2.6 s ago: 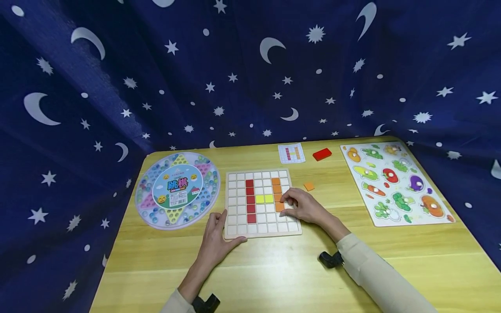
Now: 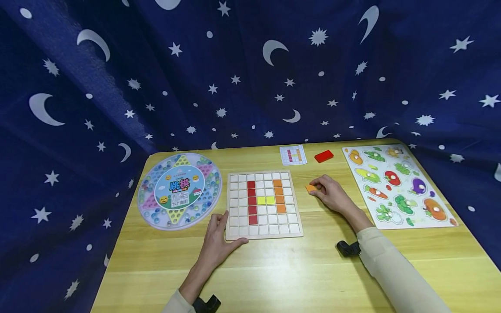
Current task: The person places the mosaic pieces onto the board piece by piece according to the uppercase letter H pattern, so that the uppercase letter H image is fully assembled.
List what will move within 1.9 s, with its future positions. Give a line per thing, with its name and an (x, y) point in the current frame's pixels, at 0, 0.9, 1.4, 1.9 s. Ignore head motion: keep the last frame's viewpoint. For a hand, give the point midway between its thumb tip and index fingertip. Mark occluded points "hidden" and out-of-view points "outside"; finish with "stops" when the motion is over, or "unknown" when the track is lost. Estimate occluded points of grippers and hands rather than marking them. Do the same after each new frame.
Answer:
orange square mosaic tile: (311, 188) (307, 192) (287, 211) hidden
right hand: (317, 190) (313, 194) (293, 215) unknown

